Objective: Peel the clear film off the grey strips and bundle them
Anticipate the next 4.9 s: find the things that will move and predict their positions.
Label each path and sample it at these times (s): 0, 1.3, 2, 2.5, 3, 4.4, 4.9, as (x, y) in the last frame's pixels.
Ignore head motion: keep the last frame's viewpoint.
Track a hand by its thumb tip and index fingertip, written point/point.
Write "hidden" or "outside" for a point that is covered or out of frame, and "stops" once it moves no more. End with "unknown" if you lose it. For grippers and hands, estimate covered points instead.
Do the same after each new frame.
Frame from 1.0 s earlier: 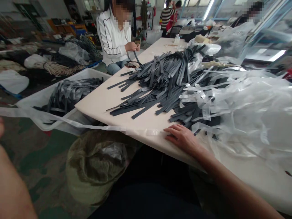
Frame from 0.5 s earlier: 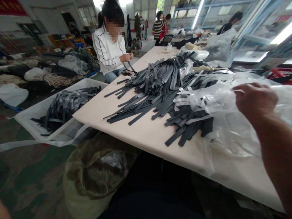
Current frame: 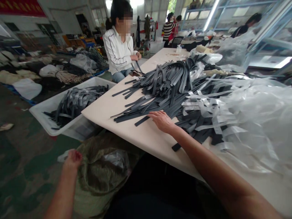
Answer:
clear plastic film sleeve: (64, 157) (93, 144) (86, 139) (117, 147) (143, 158) (155, 173) (127, 182)
grey fabric strip: (159, 111) (151, 132) (143, 133) (166, 191) (176, 184) (162, 186) (142, 192)
left hand: (73, 144)/(77, 143) (110, 142)/(112, 139) (99, 140)/(100, 138) (127, 157)/(128, 157) (150, 165)/(151, 164) (146, 164)/(148, 163) (94, 158)/(97, 150)
right hand: (153, 119)/(147, 116) (128, 143)/(130, 144) (129, 139)/(122, 131) (180, 202)/(164, 186) (179, 188)/(169, 174) (151, 172)/(145, 169) (167, 188)/(162, 194)

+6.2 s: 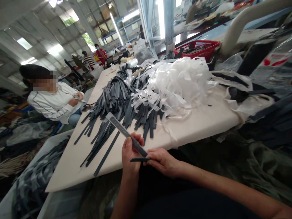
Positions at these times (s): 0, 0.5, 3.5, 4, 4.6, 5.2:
clear plastic film sleeve: (130, 137) (135, 136) outside outside outside outside
grey fabric strip: (143, 153) (142, 147) outside outside outside outside
left hand: (130, 136)/(133, 134) (144, 145)/(149, 143) outside outside (190, 157)/(188, 156) (160, 172)/(174, 171)
right hand: (147, 162)/(146, 167) (153, 151)/(149, 154) unknown

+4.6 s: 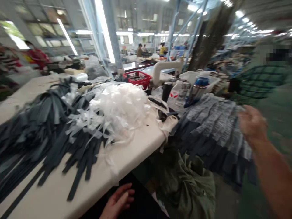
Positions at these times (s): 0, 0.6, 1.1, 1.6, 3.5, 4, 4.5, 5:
clear plastic film sleeve: (111, 165) (111, 165) (106, 155) (112, 183) hidden hidden hidden hidden
grey fabric strip: (30, 186) (30, 186) (30, 186) (30, 186) (30, 186) (30, 186) (23, 185) (20, 211)
left hand: (128, 191)/(131, 185) outside (68, 202)/(86, 194) (96, 166)/(101, 164) unknown
right hand: (232, 108)/(237, 104) (125, 158)/(111, 161) (109, 173)/(104, 177) (116, 180)/(110, 182) unknown

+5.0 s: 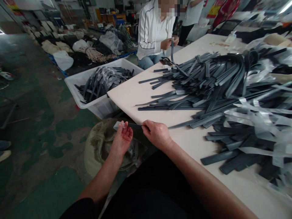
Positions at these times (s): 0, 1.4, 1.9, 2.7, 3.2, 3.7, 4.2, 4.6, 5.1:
clear plastic film sleeve: (117, 126) (122, 121) (125, 120) (149, 142) (171, 159) (174, 162) (181, 179) (164, 184) (148, 194)
grey fabric strip: (176, 127) (178, 125) (188, 127) (204, 206) outside outside (188, 198) (178, 202) (152, 206)
left hand: (120, 125)/(122, 123) (134, 125)/(136, 123) (136, 125)/(139, 123) (161, 159)/(163, 157) (176, 165)/(178, 166) (176, 165)/(180, 166) (178, 175)/(182, 173) (133, 139)/(137, 136) (148, 147)/(149, 141)
right hand: (145, 126)/(144, 127) (149, 127)/(144, 121) (153, 128)/(148, 120) unknown

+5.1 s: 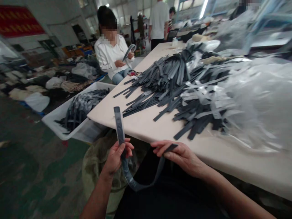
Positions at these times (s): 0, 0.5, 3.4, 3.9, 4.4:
clear plastic film sleeve: (130, 178) (161, 185) hidden hidden hidden
grey fabric strip: (138, 187) (166, 188) hidden hidden hidden
left hand: (126, 144)/(129, 140) (172, 160)/(175, 164) outside unknown
right hand: (165, 153)/(158, 157) (214, 131)/(200, 132) unknown

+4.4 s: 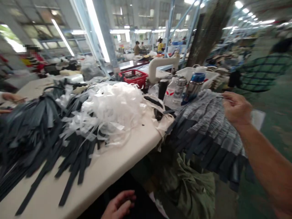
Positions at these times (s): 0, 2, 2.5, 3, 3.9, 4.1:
right hand: (223, 99)/(218, 94) outside outside outside (81, 165)/(71, 173) (79, 165)/(74, 171)

